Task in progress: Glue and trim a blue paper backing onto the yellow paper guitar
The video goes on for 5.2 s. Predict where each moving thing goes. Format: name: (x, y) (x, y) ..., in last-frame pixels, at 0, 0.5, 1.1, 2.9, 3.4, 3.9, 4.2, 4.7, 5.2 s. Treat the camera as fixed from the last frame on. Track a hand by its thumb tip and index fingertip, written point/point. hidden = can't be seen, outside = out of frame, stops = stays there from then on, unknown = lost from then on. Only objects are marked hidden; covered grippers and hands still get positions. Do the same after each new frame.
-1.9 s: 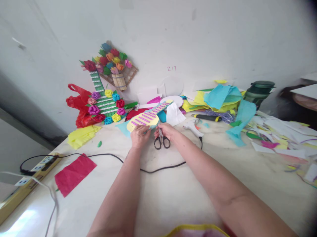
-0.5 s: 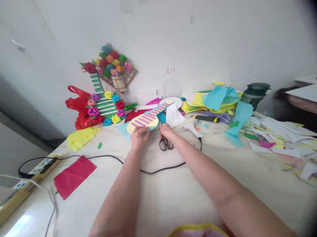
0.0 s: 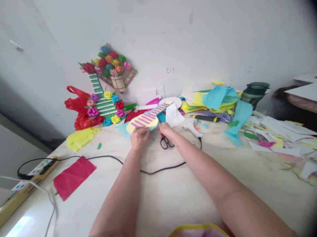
black-handled scissors: (165, 140) (167, 140) (171, 139) (167, 140) (168, 136) (167, 139) (146, 138) (144, 136) (146, 134)
right hand: (156, 123)/(156, 129) (156, 125)/(156, 130) (159, 128)/(159, 130) (157, 127)/(158, 126) (163, 115)/(162, 120) (159, 120)/(158, 124) (147, 140)/(149, 144) (148, 137)/(142, 134) (147, 136)/(144, 133)

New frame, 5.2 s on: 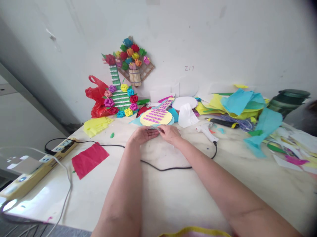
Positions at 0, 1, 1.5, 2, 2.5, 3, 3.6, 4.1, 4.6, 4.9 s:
black-handled scissors: (158, 130) (159, 130) (162, 124) (161, 125) (170, 128) (181, 131) (181, 131) (178, 136) (174, 140) (175, 139)
right hand: (160, 132)/(157, 129) (162, 132)/(159, 130) (161, 126)/(161, 126) (161, 127)/(160, 126) (158, 125)/(161, 123) (162, 130)/(163, 128) (161, 128)/(162, 125) (161, 128)/(162, 127) stops

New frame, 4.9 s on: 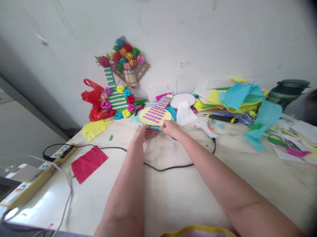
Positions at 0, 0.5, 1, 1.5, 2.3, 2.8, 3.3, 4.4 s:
black-handled scissors: (174, 138) (176, 137) (177, 136) (179, 135) (178, 136) (175, 139) (174, 140) (181, 131)

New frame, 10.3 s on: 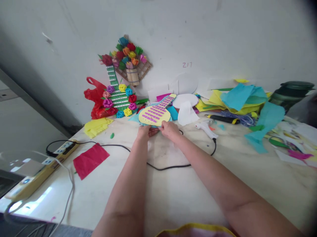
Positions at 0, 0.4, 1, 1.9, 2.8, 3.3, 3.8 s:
yellow paper guitar with blue backing: (157, 113) (157, 113) (157, 113) (157, 112) (157, 108) (164, 106) (162, 105)
black-handled scissors: (180, 132) (181, 132) (162, 123) (156, 129) (177, 135) (172, 137) (170, 138)
right hand: (160, 128)/(162, 127) (161, 128)/(163, 128) (161, 127)/(161, 123) (161, 135)/(154, 126) (170, 115)/(172, 119) (164, 120)/(168, 122) (162, 123)/(165, 125)

